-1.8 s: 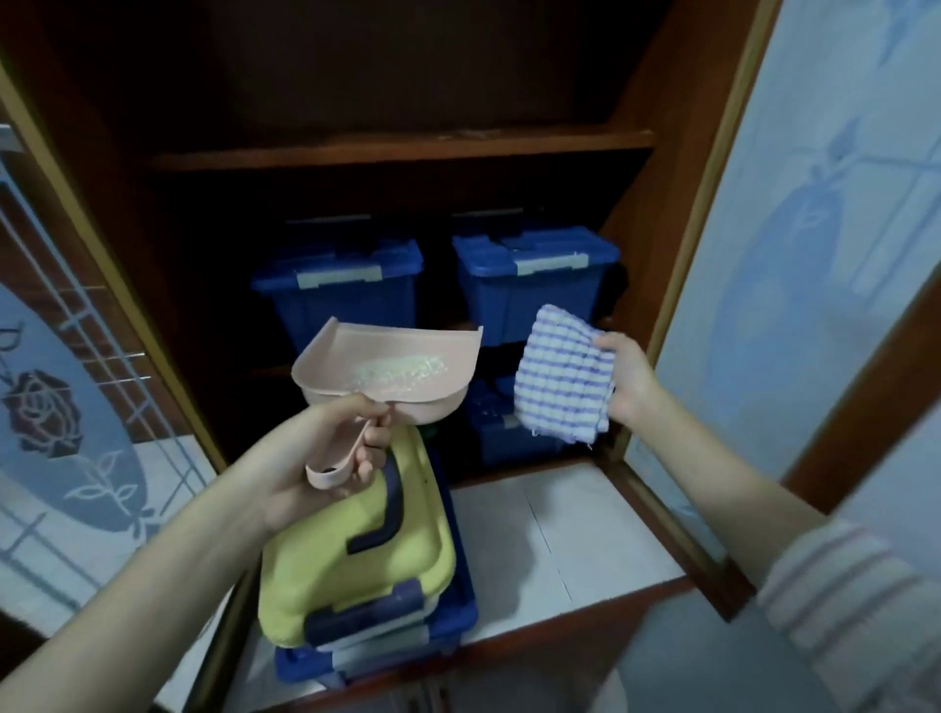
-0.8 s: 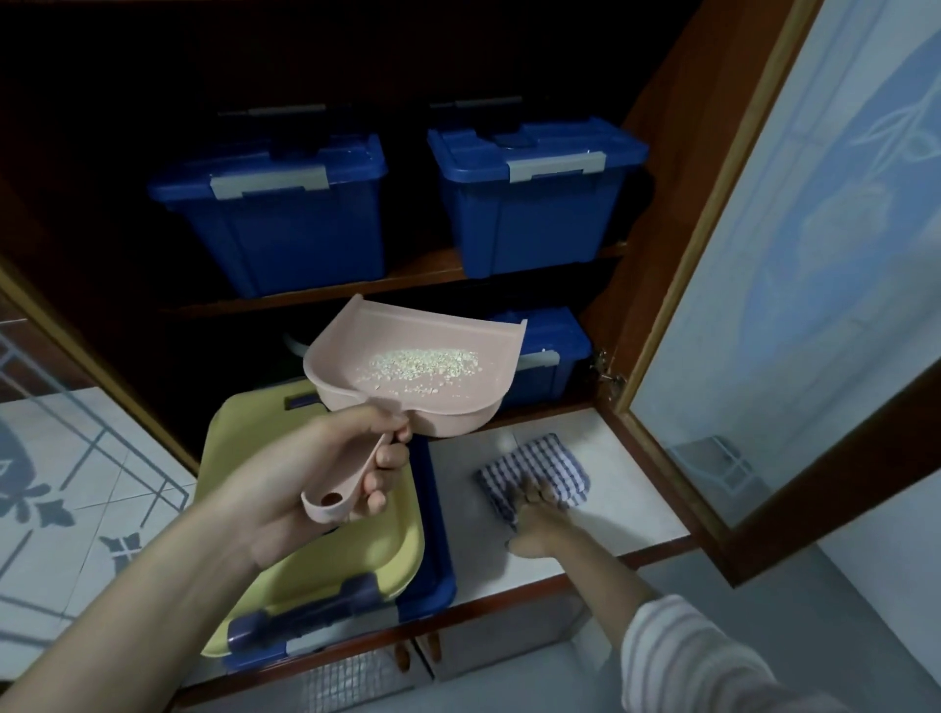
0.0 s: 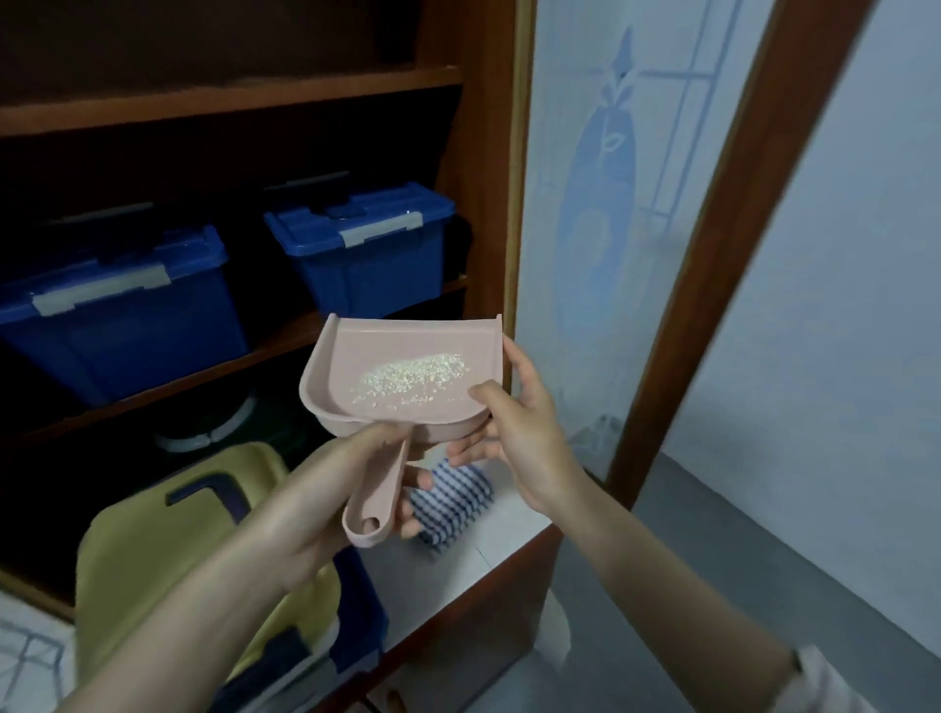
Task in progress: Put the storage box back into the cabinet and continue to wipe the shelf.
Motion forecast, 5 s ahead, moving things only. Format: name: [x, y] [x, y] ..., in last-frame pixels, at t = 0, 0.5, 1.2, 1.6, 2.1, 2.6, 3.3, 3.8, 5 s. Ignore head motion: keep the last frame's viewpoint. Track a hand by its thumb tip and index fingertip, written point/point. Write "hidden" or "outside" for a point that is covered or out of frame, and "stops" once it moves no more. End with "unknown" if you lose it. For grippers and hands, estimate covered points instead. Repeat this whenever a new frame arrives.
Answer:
pink dustpan: [407, 385] [705, 465] outside outside outside outside outside outside [471, 528]
left hand: [415, 423]/[438, 450] [659, 476]/[651, 421] outside/[817, 704] outside outside outside outside outside/[732, 702] [455, 565]/[461, 565]
right hand: [468, 387]/[490, 333] [807, 493]/[807, 440] outside outside outside outside outside outside [513, 495]/[506, 503]

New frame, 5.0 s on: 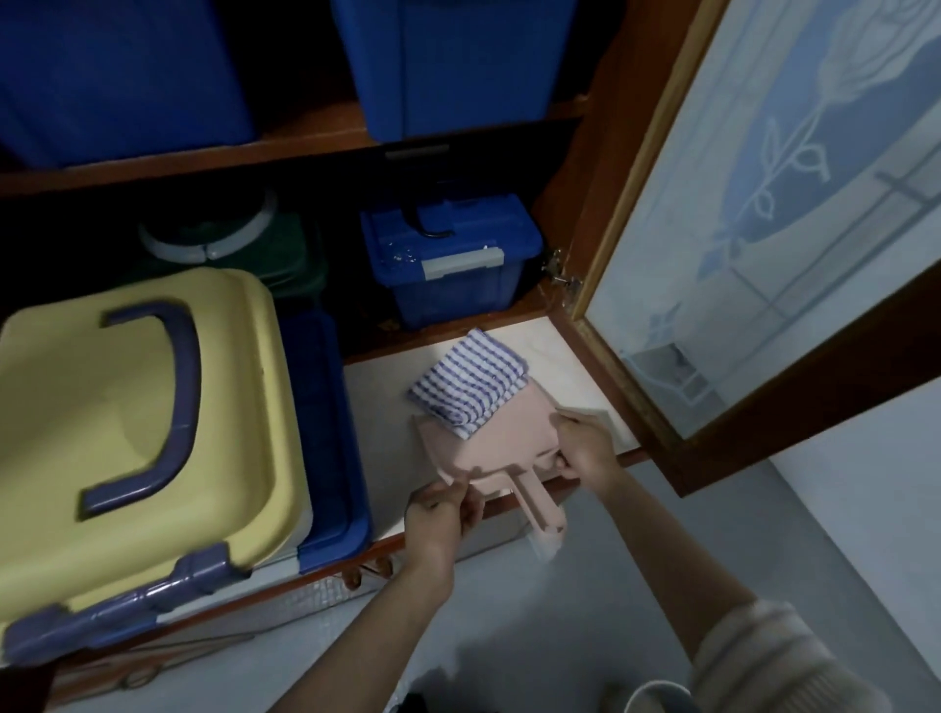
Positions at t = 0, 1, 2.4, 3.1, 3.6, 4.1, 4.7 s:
pink dustpan: [497, 441] [484, 397] [494, 403] [491, 418] stops
blue and white checked cloth: [469, 382] [466, 368] [476, 355] [478, 366] stops
white storage box with yellow lid: [147, 448] [147, 448] [147, 448] [200, 423] [199, 416] outside hidden
left hand: [467, 479]/[475, 482] [470, 444]/[463, 420] [483, 375]/[502, 378] [12, 426]/outside [29, 407]/[1, 455] unknown
right hand: [557, 418]/[546, 426] [533, 402]/[535, 405] [537, 344]/[530, 345] [260, 367]/[281, 319] [265, 364]/[271, 426] outside unknown

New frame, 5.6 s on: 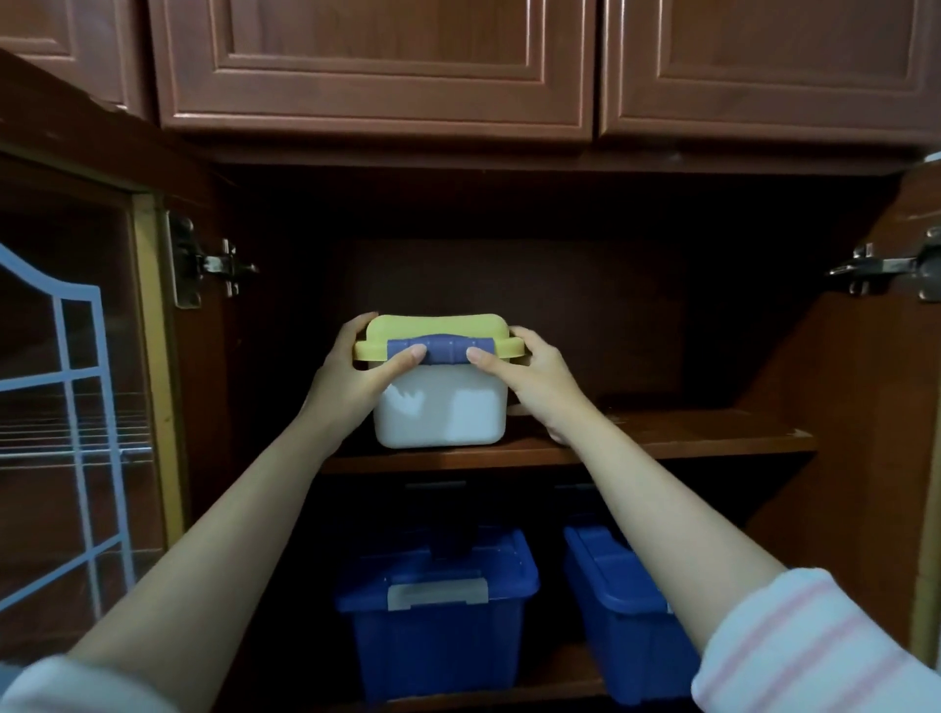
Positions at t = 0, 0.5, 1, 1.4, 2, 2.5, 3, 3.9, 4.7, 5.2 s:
blue storage box with black handle: outside outside outside outside outside outside [724, 627] [685, 411] [683, 388] [670, 379]
left hand: [422, 343]/[381, 304] [419, 340]/[380, 306] [374, 539]/[380, 537] outside outside outside [624, 636]/[610, 711] [585, 339]/[587, 354] [647, 373]/[642, 300] [627, 365]/[628, 301]
right hand: [456, 345]/[491, 327] [460, 345]/[496, 325] [545, 510]/[541, 563] outside outside outside outside [928, 335]/[856, 336] [729, 416]/[803, 285] [704, 409]/[751, 300]

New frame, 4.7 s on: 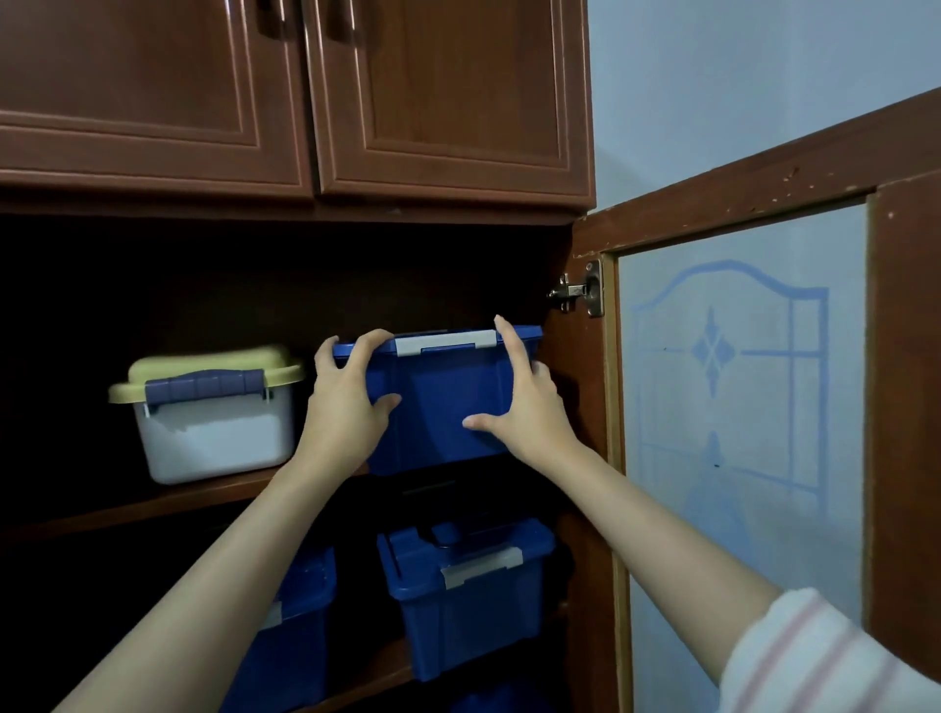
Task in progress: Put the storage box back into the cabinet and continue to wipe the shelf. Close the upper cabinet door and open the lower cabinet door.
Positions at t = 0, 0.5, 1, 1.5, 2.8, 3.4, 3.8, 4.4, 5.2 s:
left glass cabinet door with rose pattern: outside outside outside outside outside outside outside outside [153, 612]
left hand: [393, 389]/[385, 329] [391, 382]/[388, 328] [386, 382]/[383, 318] [288, 591]/[274, 514] unknown
right hand: [459, 417]/[498, 311] [462, 412]/[489, 321] [461, 404]/[491, 316] [413, 539]/[422, 504] unknown

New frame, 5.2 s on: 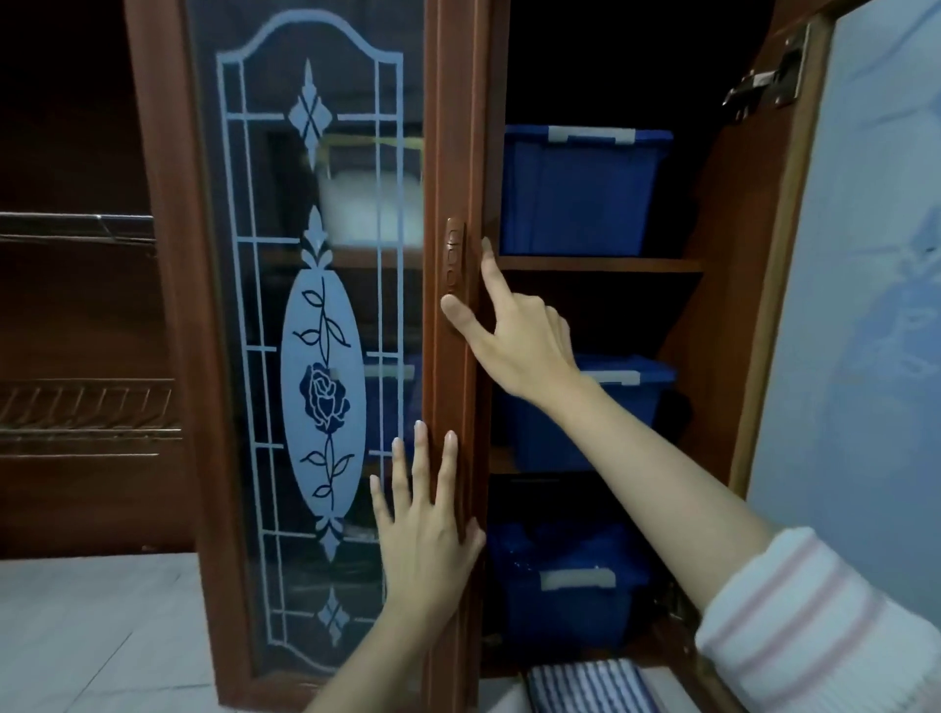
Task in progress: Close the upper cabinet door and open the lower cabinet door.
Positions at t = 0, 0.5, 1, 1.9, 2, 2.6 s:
pink dustpan: [633, 697] [633, 697] [633, 697] outside outside outside
blue and white checked cloth: [588, 688] [588, 688] [588, 688] [585, 709] [588, 710] outside
left glass cabinet door with rose pattern: [321, 353] [317, 344] [318, 344] [341, 430] stops
left hand: [477, 536]/[444, 428] [468, 518]/[440, 423] [464, 509]/[438, 421] outside outside outside
right hand: [447, 293]/[486, 231] [448, 297]/[480, 252] [449, 299]/[480, 253] [642, 696]/[647, 700] [658, 712]/[668, 699] outside

